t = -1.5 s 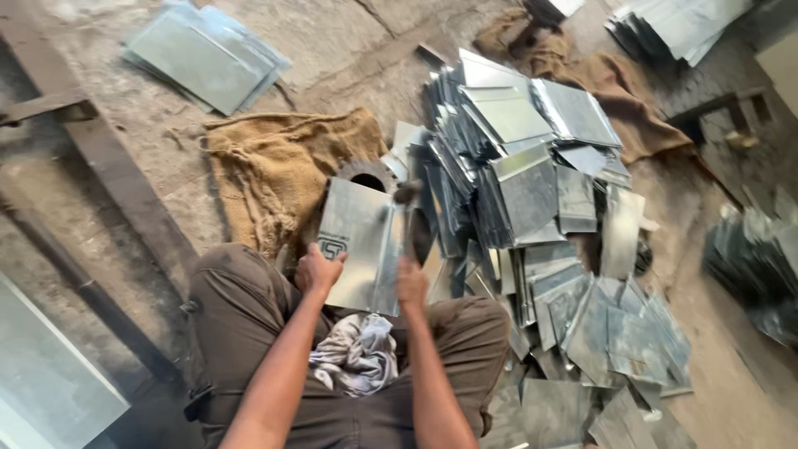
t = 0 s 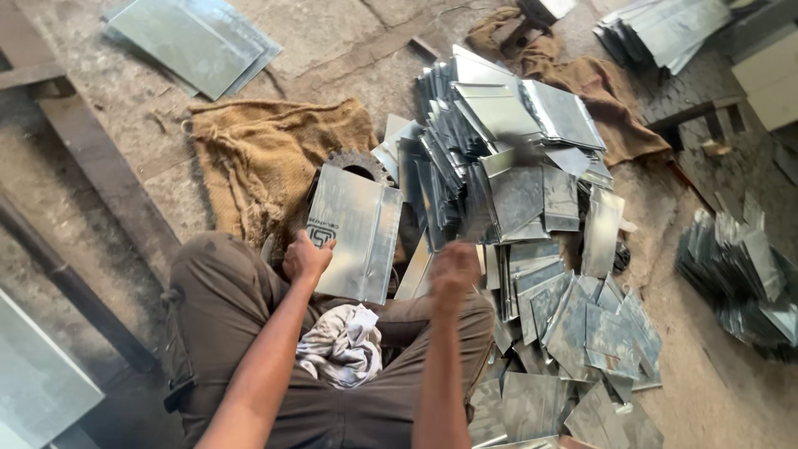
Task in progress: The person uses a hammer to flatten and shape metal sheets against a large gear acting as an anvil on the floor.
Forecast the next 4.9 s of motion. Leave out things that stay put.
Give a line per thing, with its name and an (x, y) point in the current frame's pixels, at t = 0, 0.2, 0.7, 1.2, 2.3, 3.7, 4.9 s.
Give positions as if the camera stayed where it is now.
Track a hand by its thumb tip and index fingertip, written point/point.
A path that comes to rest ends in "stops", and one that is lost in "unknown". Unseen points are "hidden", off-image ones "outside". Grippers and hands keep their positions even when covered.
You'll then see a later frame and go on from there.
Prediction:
hammer: (489, 200) (646, 264) (526, 210) (411, 203) (430, 202) (406, 265) (387, 265)
metal sheet with printed logo: (353, 233) (352, 232) (353, 233) (352, 235) (349, 235) (329, 209) (342, 177)
left hand: (334, 242)/(307, 239) (332, 240)/(305, 240) (332, 241)/(305, 240) (334, 243)/(306, 240) (330, 243)/(304, 241) (322, 233)/(336, 248) (320, 196)/(319, 193)
right hand: (449, 250)/(445, 255) (513, 250)/(496, 239) (473, 248)/(454, 253) (404, 245)/(395, 259) (419, 244)/(408, 255) (405, 271)/(392, 284) (379, 270)/(382, 294)

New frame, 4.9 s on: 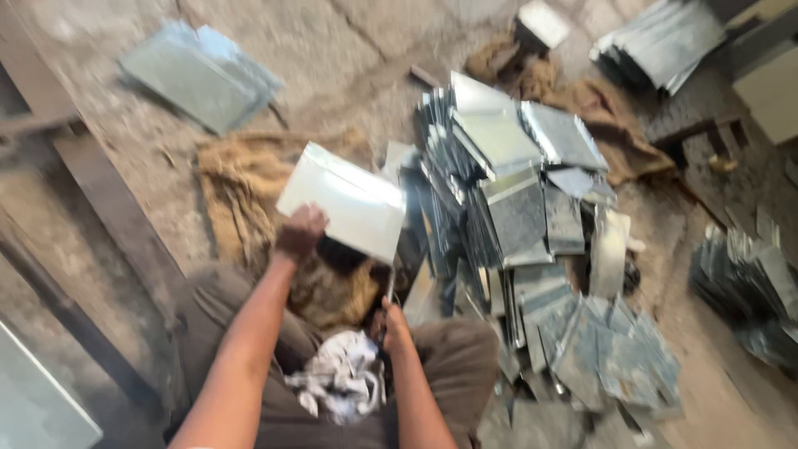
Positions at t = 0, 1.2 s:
left hand: (322, 220)/(322, 218) (328, 245)/(295, 237)

